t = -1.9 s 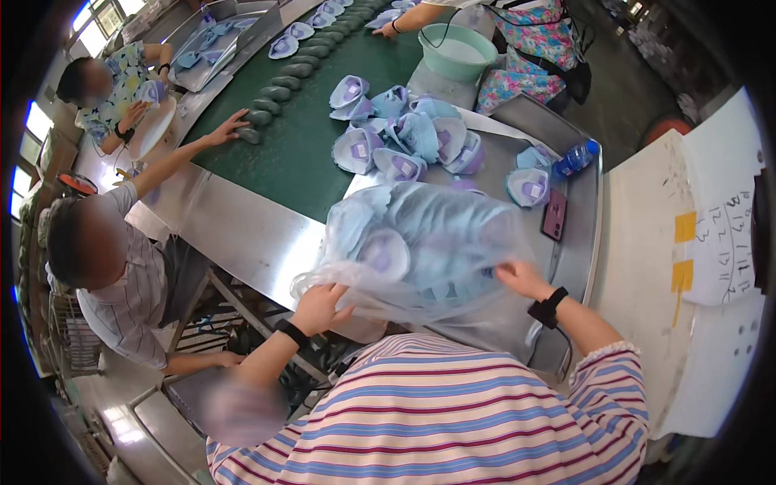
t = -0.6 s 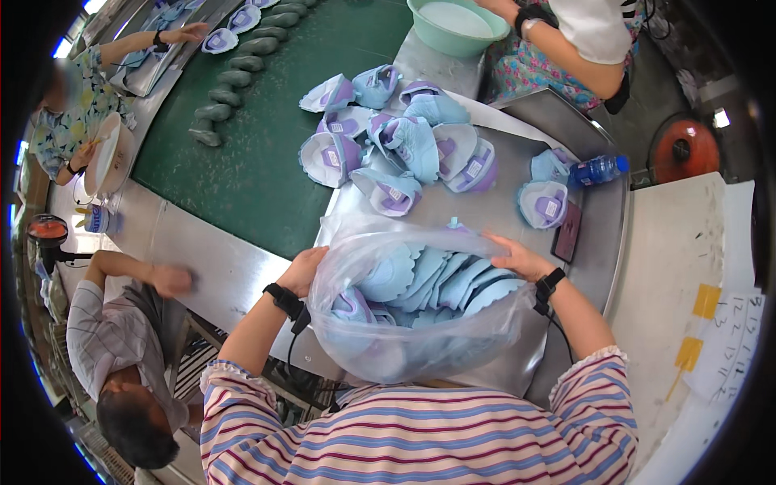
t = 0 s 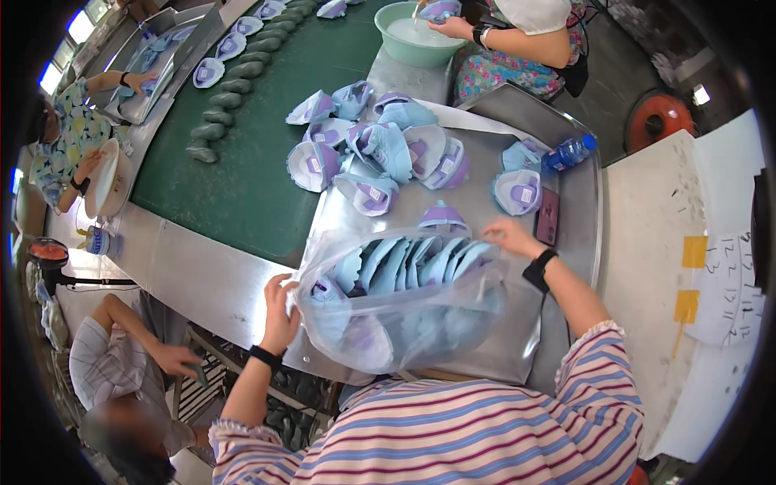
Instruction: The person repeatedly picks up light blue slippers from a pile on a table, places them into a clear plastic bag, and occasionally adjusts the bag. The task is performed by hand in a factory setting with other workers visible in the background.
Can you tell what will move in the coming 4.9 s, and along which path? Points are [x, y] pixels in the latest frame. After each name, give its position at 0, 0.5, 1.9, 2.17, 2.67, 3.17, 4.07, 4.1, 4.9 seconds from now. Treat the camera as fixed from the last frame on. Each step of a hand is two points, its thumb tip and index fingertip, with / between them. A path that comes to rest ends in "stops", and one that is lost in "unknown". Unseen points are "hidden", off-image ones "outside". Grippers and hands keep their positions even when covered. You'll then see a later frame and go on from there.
clear plastic bag: [404, 298] [403, 299] [398, 282] [402, 281] [396, 276] stops
blue and purple slipper upper: [443, 218] [471, 197] [495, 173] stops
small stack of blue slipper uppers: hidden [331, 298] [331, 298] [331, 298] [331, 298] [331, 298] [298, 266] [291, 264] [284, 270]
left hand: [295, 309]/[297, 283] [340, 335]/[340, 320] [354, 343]/[353, 341] [348, 352]/[351, 342] [311, 283]/[305, 272] [307, 316]/[293, 291] [290, 297]/[280, 270] [286, 284]/[274, 259] [251, 285]/[259, 257]
right hand: [491, 241]/[483, 237] [493, 195]/[482, 183] [459, 322]/[458, 318] [475, 337]/[469, 326] [480, 287]/[481, 276] [496, 262]/[505, 249] [420, 321]/[403, 316] [419, 320]/[400, 315] [406, 253]/[372, 211]

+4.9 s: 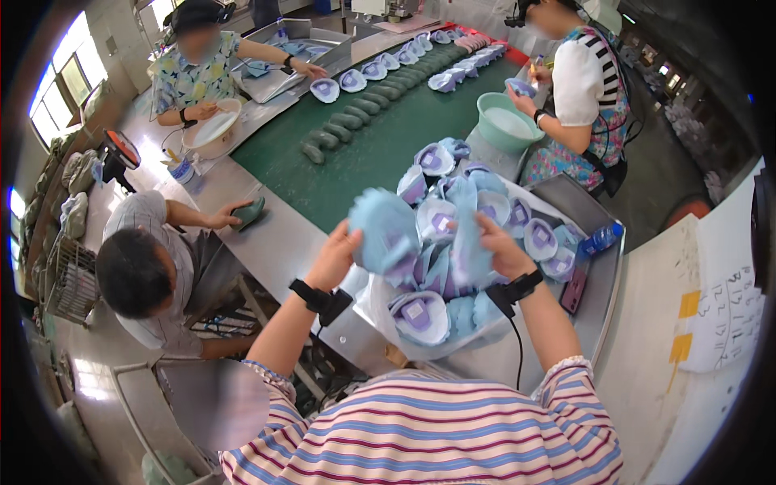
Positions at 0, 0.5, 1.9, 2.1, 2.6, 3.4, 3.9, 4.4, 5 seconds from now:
small stack of blue slipper uppers: [384, 233] [374, 210] hidden hidden hidden hidden hidden hidden hidden
small stack of blue and purple slipper uppers: [421, 318] [421, 318] [420, 311] [420, 306] [448, 260] [512, 261] [528, 225] [528, 225] hidden
left hand: [359, 228]/[368, 217] [369, 192]/[368, 194] [412, 326]/[419, 306] [402, 327]/[410, 307] [417, 244]/[431, 240] [465, 339]/[470, 327] [484, 423]/[487, 421] [457, 299]/[459, 273] [399, 273]/[401, 257]
right hand: [479, 241]/[461, 214] [414, 242]/[414, 208] [429, 312]/[416, 306] [447, 292]/[446, 283] [451, 285]/[468, 240] [524, 263]/[513, 257] [475, 270]/[475, 254] [479, 241]/[482, 232] [459, 273]/[460, 258]

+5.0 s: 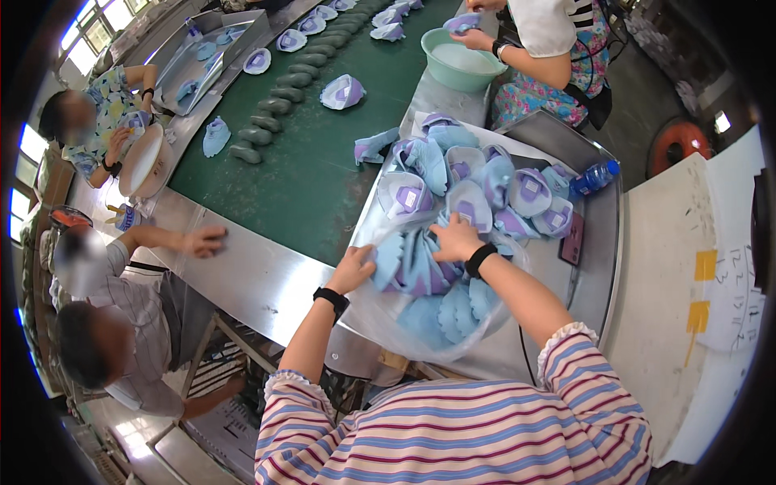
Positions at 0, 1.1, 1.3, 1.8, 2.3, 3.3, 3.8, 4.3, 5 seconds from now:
long stack of blue slipper uppers: [416, 261] [423, 300] [420, 307] [428, 298] [424, 305] [486, 267] [437, 286] [412, 300] [352, 259]
left hand: [374, 268]/[372, 247] [204, 211]/[176, 215] [247, 220]/[211, 204] [373, 314]/[370, 294] [327, 233]/[318, 213] [399, 315]/[396, 291] [359, 248]/[382, 237] [374, 314]/[366, 272] [341, 280]/[328, 245]
right hand: [441, 251]/[438, 233] [408, 294]/[429, 256] [386, 300]/[412, 261] [430, 292]/[431, 262] [410, 305]/[424, 273] [512, 280]/[500, 262] [474, 301]/[469, 278] [443, 279]/[435, 265] [420, 227]/[413, 215]

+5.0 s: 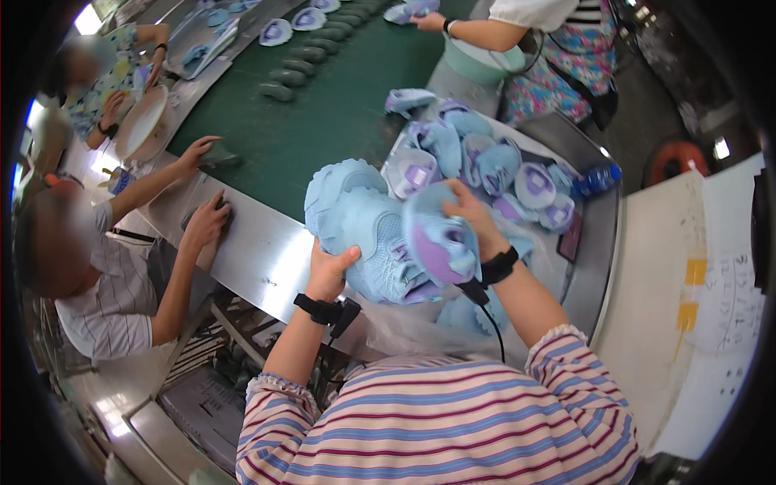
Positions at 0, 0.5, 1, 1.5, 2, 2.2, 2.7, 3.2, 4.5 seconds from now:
long stack of blue slipper uppers: [370, 230] [350, 205] [335, 198] [338, 186] [352, 181] [313, 185] [326, 177] [349, 182] [354, 157]
left hand: [357, 251]/[341, 216] [344, 217]/[315, 192] [313, 209]/[298, 191] [338, 195]/[309, 175] [353, 195]/[313, 169] [308, 193]/[277, 174] [315, 179]/[296, 163] [357, 196]/[324, 177] [340, 187]/[339, 165]
right hand: [442, 204]/[434, 192] [420, 227]/[416, 212] [492, 176]/[483, 163] [451, 196]/[439, 167] [425, 228]/[418, 189] [519, 195]/[522, 158] [455, 180]/[440, 154] [403, 263]/[425, 182] [469, 264]/[471, 241]

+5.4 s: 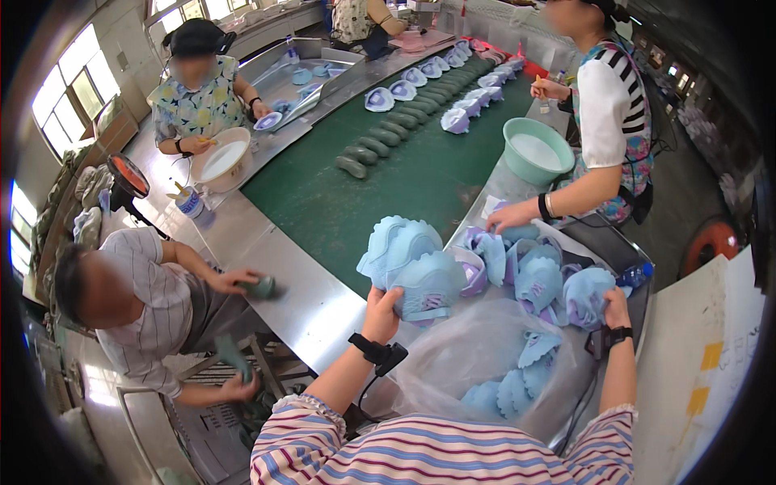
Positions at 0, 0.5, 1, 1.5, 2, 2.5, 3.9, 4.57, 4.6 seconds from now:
long stack of blue slipper uppers: [410, 267] [398, 273] [407, 283] [408, 283] [411, 299] [338, 380] [375, 409] [374, 338] [369, 331]
few nested blue slipper uppers: [589, 297] [543, 300] [504, 323] [474, 340] [452, 342] [424, 372] [459, 401] hidden hidden
left hand: [399, 290]/[394, 269] [383, 291]/[379, 272] [388, 304]/[385, 283] [393, 306]/[392, 287] [407, 323]/[407, 300] [387, 368]/[360, 345] [341, 371]/[358, 351] [340, 312]/[357, 293] [343, 307]/[362, 290]
right hand: [604, 295]/[599, 284] [565, 302]/[558, 286] [526, 322]/[524, 301] [497, 332]/[489, 310] [471, 333]/[467, 305] [432, 356]/[435, 340] [466, 386]/[458, 360] [432, 351]/[435, 334] [429, 344]/[431, 329]

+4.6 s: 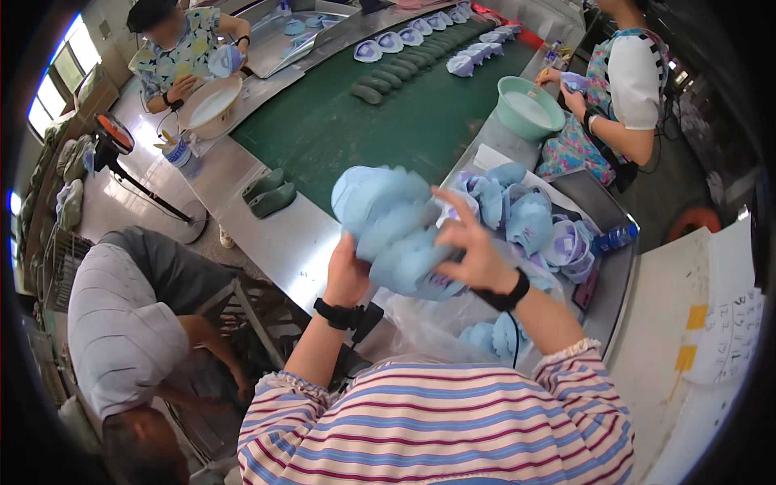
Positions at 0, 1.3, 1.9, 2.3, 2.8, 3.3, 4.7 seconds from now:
clear plastic bag: [449, 327] [449, 327] [449, 327] [449, 327] [449, 327] [449, 327] [473, 294]
long stack of blue slipper uppers: [394, 230] [443, 213] [463, 217] [437, 231] [310, 77] [357, 93] [357, 93]
small bunch of blue slipper uppers: hidden [399, 175] [410, 135] stops
left hand: [347, 232]/[365, 217] [393, 219]/[390, 220] [406, 183]/[383, 169] [431, 278]/[430, 250] [306, 88]/[295, 92] [455, 312]/[462, 307] [459, 303]/[467, 281]
right hand: [436, 268]/[439, 251] [448, 281]/[450, 261] [470, 261]/[478, 245] [443, 261]/[453, 245] [478, 282]/[492, 255] [503, 310]/[503, 305] [535, 291]/[534, 278]

